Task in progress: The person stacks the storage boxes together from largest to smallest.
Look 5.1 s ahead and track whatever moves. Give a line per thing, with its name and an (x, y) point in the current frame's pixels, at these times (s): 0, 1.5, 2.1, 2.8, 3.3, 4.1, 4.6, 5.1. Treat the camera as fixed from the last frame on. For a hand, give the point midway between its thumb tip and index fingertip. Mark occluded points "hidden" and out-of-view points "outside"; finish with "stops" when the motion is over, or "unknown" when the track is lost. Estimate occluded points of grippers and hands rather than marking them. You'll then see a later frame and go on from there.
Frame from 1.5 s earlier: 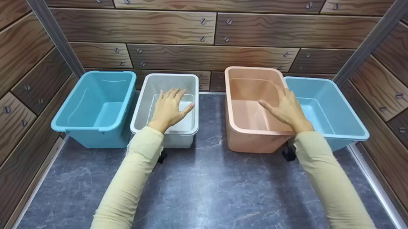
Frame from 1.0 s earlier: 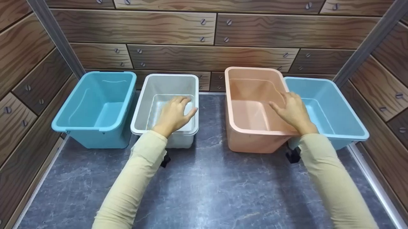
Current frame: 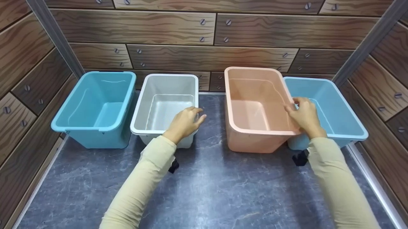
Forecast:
left hand: (210, 117) (231, 124) (234, 122) (237, 124) (236, 124) (232, 128) stops
right hand: (292, 106) (296, 111) (296, 112) (296, 113) (296, 114) (293, 116) stops

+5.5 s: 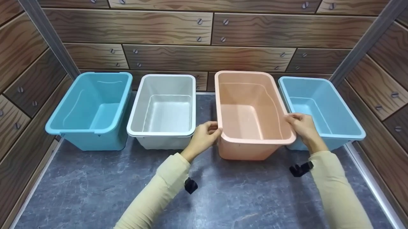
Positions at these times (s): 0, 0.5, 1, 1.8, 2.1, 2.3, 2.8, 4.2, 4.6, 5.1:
peach plastic storage box: (251, 114) (249, 116) (247, 118) (244, 121) (243, 121) (243, 122) (243, 121) (239, 124) (238, 125) (235, 127)
left hand: (227, 129) (224, 131) (222, 134) (217, 137) (217, 136) (216, 134) (216, 129) (212, 132) (210, 133) (207, 135)
right hand: (288, 119) (286, 121) (284, 124) (281, 126) (281, 125) (281, 125) (282, 122) (278, 125) (277, 127) (274, 130)

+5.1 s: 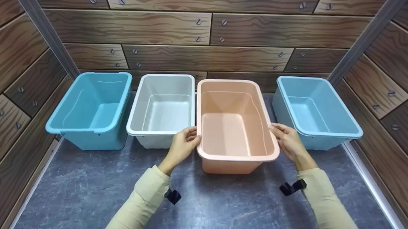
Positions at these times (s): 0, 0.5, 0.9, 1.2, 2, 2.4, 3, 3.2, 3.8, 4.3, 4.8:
peach plastic storage box: (234, 126) (233, 128) (230, 129) (230, 130) (230, 130) (230, 131) (229, 133) (228, 134) (229, 136) stops
left hand: (206, 134) (204, 136) (202, 137) (201, 138) (200, 131) (200, 132) (199, 134) (199, 135) (199, 138) stops
right hand: (272, 129) (271, 131) (269, 132) (269, 133) (266, 125) (265, 127) (265, 130) (265, 131) (266, 133) stops

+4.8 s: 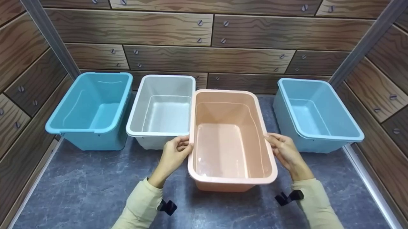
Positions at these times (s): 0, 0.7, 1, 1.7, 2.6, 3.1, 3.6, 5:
left hand: (199, 143) (199, 143) (199, 143) (193, 139) (176, 136) (172, 136) (168, 137) (153, 137)
right hand: (267, 138) (267, 138) (267, 138) (267, 136) (276, 132) (276, 129) (276, 127) (258, 120)

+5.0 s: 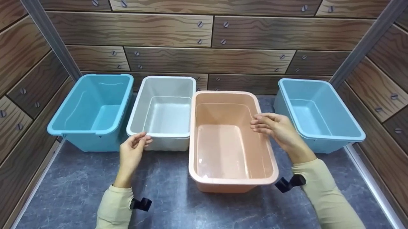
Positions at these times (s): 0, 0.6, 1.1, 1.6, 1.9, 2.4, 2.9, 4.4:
left hand: (154, 138) (147, 139) (141, 138) (137, 139) (136, 139) (135, 137) (137, 134) (130, 136)
right hand: (258, 120) (248, 119) (242, 120) (237, 121) (234, 121) (229, 122) (224, 124) (213, 127)

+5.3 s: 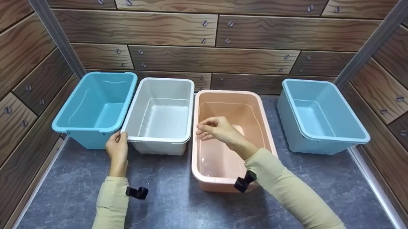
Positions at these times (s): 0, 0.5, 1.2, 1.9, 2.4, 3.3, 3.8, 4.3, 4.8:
left hand: (132, 135) (132, 135) (135, 135) (136, 133) (135, 133) (131, 131) (128, 130) stops
right hand: (204, 131) (197, 131) (196, 132) (197, 132) (196, 132) (197, 128) (197, 126) (196, 125) (192, 128)

